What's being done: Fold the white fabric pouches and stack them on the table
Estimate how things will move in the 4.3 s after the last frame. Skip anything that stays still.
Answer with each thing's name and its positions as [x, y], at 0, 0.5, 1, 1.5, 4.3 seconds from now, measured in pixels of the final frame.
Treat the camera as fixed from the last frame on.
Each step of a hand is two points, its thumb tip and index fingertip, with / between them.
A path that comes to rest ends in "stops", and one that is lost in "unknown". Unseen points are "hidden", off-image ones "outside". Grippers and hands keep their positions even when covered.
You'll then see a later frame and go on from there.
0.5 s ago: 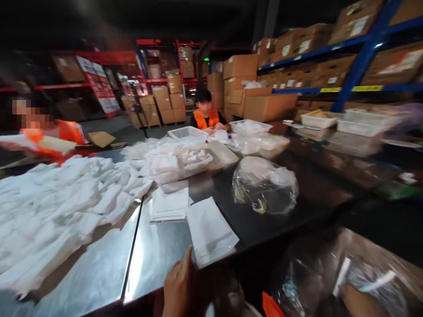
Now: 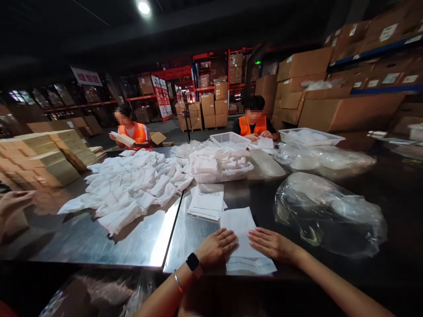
left hand: [231, 251]/[240, 244] [227, 241]/[232, 250] [222, 231]/[226, 241] [217, 233]/[220, 235] [207, 206]/[209, 209]
right hand: [259, 245]/[247, 245] [265, 249]/[256, 249] [263, 235]/[262, 244] [261, 232]/[265, 246] [294, 229]/[287, 223]

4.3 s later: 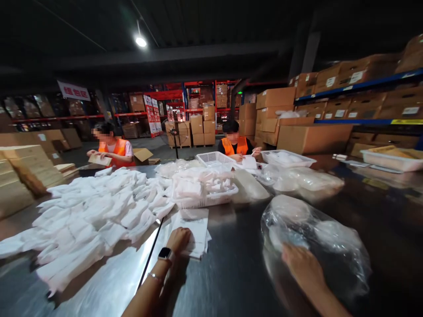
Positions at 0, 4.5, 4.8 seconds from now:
white fabric pouch: [190, 233] [217, 291] [217, 296]
clear round silicone pad: [291, 240] [248, 255] [248, 255]
left hand: [188, 236]/[190, 239] [196, 304]/[209, 281] [208, 316]/[215, 304]
right hand: [280, 260]/[273, 254] [285, 304]/[270, 295] [234, 289]/[222, 288]

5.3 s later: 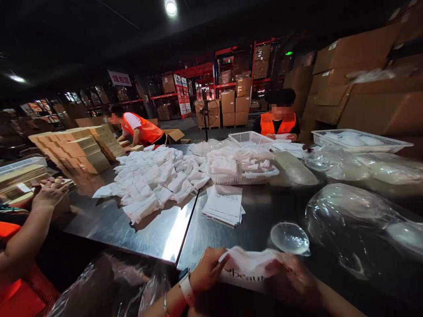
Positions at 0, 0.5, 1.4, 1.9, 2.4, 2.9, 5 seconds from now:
white fabric pouch: [250, 267] [244, 254] [244, 282] [241, 264] [242, 266] [244, 259] hidden
left hand: [228, 255]/[231, 268] [235, 268]/[234, 266] [225, 291]/[231, 288] [217, 276]/[218, 290] [216, 263]/[218, 280] [242, 272]/[245, 260] [191, 187]/[194, 178]
right hand: [271, 260]/[262, 269] [271, 260]/[258, 258] [265, 292]/[255, 292] [267, 274]/[265, 286] [264, 266]/[270, 286] [263, 256]/[266, 264] [265, 244]/[266, 227]

